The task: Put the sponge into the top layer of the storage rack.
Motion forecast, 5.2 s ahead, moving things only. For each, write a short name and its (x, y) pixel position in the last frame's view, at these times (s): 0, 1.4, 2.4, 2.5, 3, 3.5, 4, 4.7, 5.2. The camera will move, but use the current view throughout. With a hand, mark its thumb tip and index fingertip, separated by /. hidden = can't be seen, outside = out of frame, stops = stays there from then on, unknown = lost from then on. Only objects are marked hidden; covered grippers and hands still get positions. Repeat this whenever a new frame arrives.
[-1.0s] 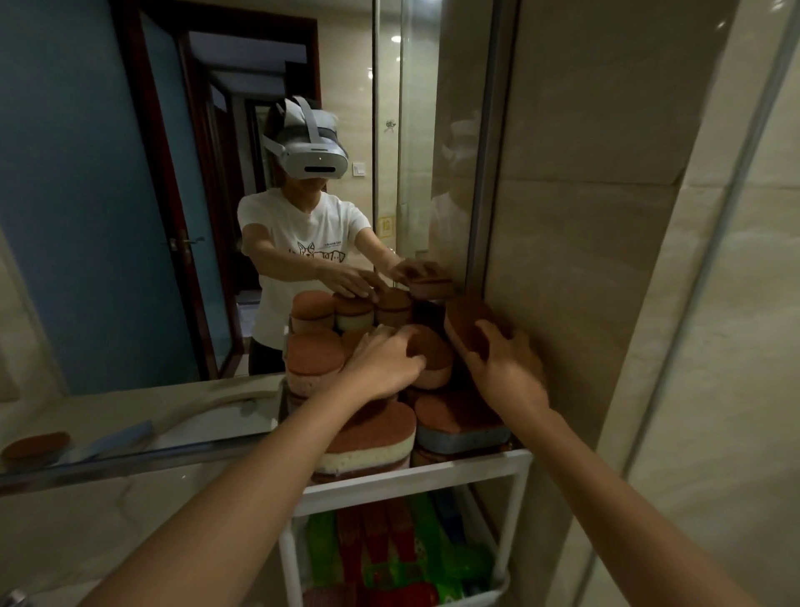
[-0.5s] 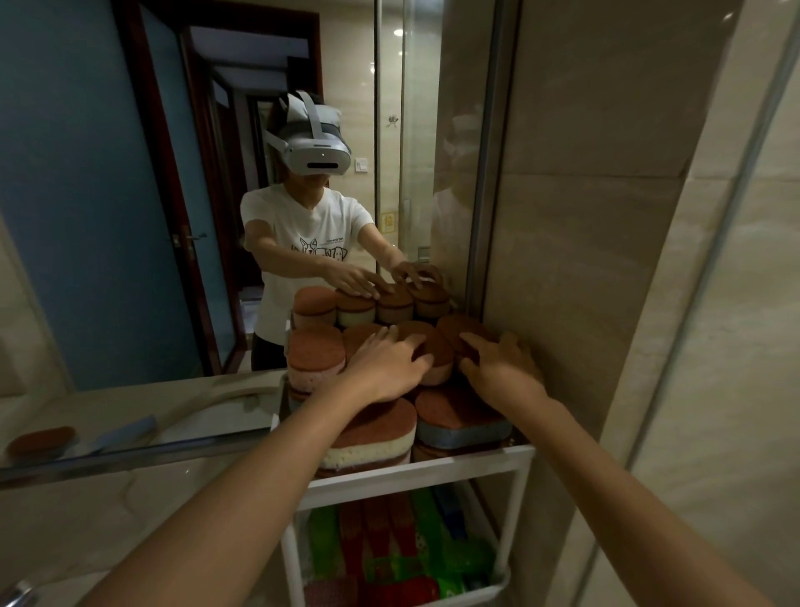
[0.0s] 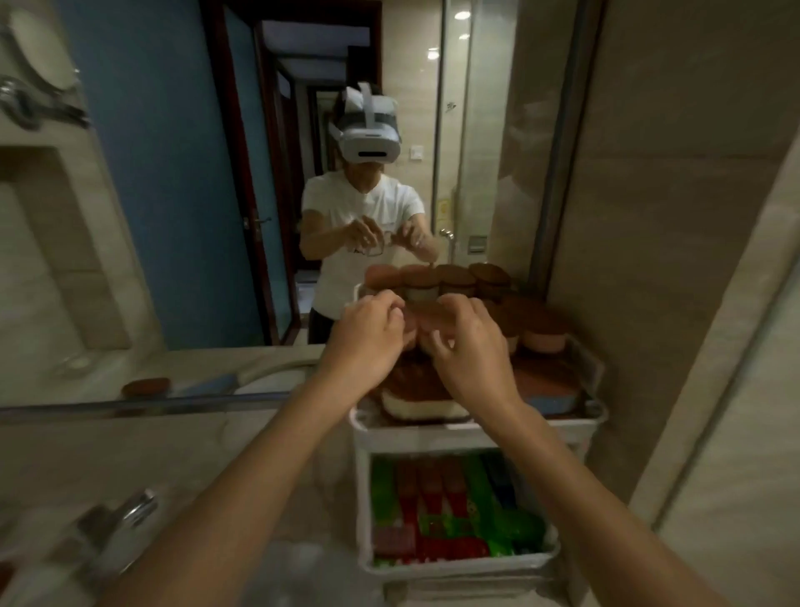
blue oval sponge with brown top: hidden outside outside outside (120, 423) (438, 348) (452, 349) (452, 359) (452, 361)
yellow oval sponge with brown top: hidden outside outside outside (196, 427) (531, 349) (528, 354) (523, 362) (523, 366)
left hand: (395, 296)/(403, 294) outside outside outside (132, 459)/(99, 372) (449, 381)/(432, 294) (464, 373)/(446, 309) (463, 399)/(460, 325) (467, 389)/(465, 326)
right hand: (436, 325)/(438, 292) outside outside outside (188, 469)/(214, 481) (526, 377)/(530, 298) (533, 374)/(520, 305) (528, 380)/(510, 319) (502, 381)/(509, 331)

